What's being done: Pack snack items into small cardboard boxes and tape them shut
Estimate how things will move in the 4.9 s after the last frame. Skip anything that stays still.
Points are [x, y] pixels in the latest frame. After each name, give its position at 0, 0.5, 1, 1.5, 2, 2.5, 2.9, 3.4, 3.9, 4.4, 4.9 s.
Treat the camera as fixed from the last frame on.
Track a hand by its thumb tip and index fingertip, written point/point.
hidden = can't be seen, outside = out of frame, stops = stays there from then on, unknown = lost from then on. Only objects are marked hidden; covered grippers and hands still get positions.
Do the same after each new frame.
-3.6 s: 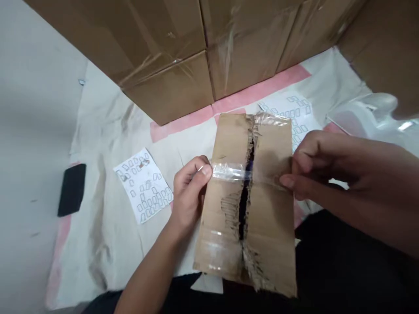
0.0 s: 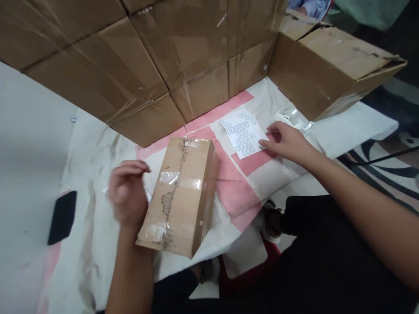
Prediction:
small taped cardboard box: [180, 196] [177, 192] [168, 188] [161, 199] stops
white sheet of blue-bordered labels: [244, 133] [242, 131] [235, 142] [245, 179] [242, 227] [236, 231] [232, 227] [240, 202] [235, 131] [235, 137] [235, 137]
small label sticker: hidden hidden hidden hidden hidden hidden hidden [219, 246] [216, 245] [230, 285] [251, 275]
left hand: [113, 196]/[124, 184] [164, 227]/[180, 192] [172, 218]/[175, 188] [163, 228]/[165, 194] [253, 264]/[245, 245] [246, 271]/[239, 257] [232, 258]/[232, 258] [214, 248]/[215, 252] [210, 247]/[214, 251] [225, 293]/[218, 272] [255, 288]/[243, 272]
right hand: [259, 142]/[265, 133] [248, 138]/[253, 128] [244, 139]/[244, 126] [252, 190]/[253, 191] [259, 253]/[262, 249] [248, 263]/[237, 255] [245, 259]/[229, 247] [258, 205]/[245, 198] [250, 135]/[252, 116] [225, 266]/[239, 282] [253, 281]/[248, 282]

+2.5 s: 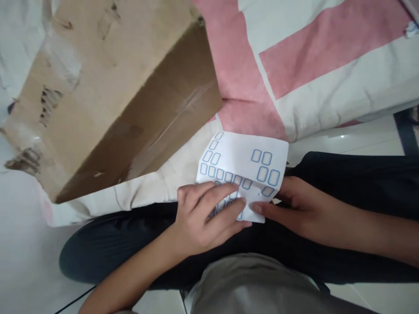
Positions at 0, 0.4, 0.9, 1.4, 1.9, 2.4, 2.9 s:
white sheet of blue-bordered labels: [241, 174] [237, 170] [262, 136] outside outside stops
small label sticker: hidden hidden [216, 187] [211, 186] [221, 227] [250, 221] [235, 191]
left hand: [246, 218]/[240, 203] [229, 201]/[230, 203] [207, 188]/[209, 193] [203, 186]/[206, 192] [215, 236]/[209, 213] [250, 230]/[241, 217] [159, 190]/[125, 212]
right hand: [251, 212]/[237, 200] [248, 207]/[228, 190] [298, 141]/[277, 126] outside [219, 208]/[232, 222] [252, 228]/[244, 225] [246, 187]/[247, 192]

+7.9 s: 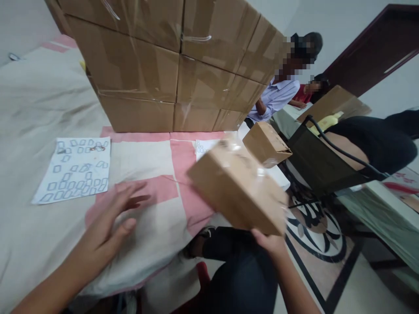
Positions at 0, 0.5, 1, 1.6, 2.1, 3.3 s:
small taped cardboard box: [239, 188] [289, 180] [286, 174] [280, 169] hidden [269, 140]
closed cardboard box: [267, 144] [267, 144] [267, 144] [256, 132] hidden hidden
left hand: [135, 219]/[137, 186] [159, 223]/[167, 203] stops
right hand: [249, 225]/[265, 198] [285, 203]/[310, 197] [279, 197]/[305, 192] [273, 191]/[300, 186] unknown

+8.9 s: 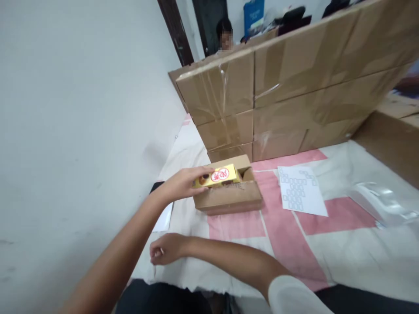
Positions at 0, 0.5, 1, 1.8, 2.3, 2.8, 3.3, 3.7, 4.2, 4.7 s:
small cardboard box with flaps: [228, 188] [228, 188] [248, 208] [250, 223] [252, 217] [250, 222] [249, 216] [244, 217] [242, 219] [238, 216]
yellow snack box: [216, 176] [234, 201] [247, 218] [246, 214] [246, 212] [244, 216] stops
left hand: [206, 189]/[214, 172] [230, 222]/[237, 201] [248, 253]/[245, 229] [224, 268]/[229, 256] [214, 226]/[221, 221] [207, 243]/[203, 223] [204, 251]/[211, 213] [207, 229]/[198, 198] [221, 244]/[229, 232] [256, 260]/[262, 249]
right hand: [152, 265]/[156, 258] [292, 249]/[288, 255] [288, 220]/[281, 216] [276, 211]/[278, 202] [280, 209]/[278, 201] [274, 205]/[274, 202] [270, 201]/[273, 179] [285, 211]/[273, 195] [307, 209]/[288, 202] outside

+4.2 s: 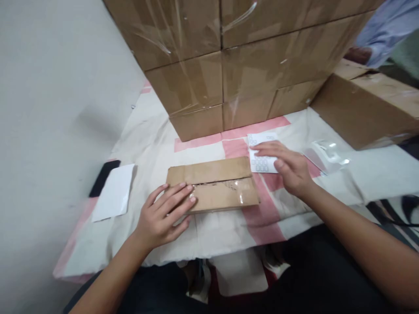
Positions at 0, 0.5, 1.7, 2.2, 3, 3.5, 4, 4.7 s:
small cardboard box with flaps: [211, 186] [210, 181] [221, 182] stops
strip of clear tape: hidden hidden hidden hidden [340, 157] [350, 160] [357, 166] [347, 171]
left hand: [186, 214]/[194, 198] [223, 220]/[229, 208] [343, 169]/[339, 137] [348, 169]/[338, 141] [341, 169]/[331, 142] [345, 169]/[333, 143] [349, 171]/[334, 140] [347, 172]/[334, 139]
right hand: [275, 158]/[256, 157] [385, 129]/[356, 141] unknown

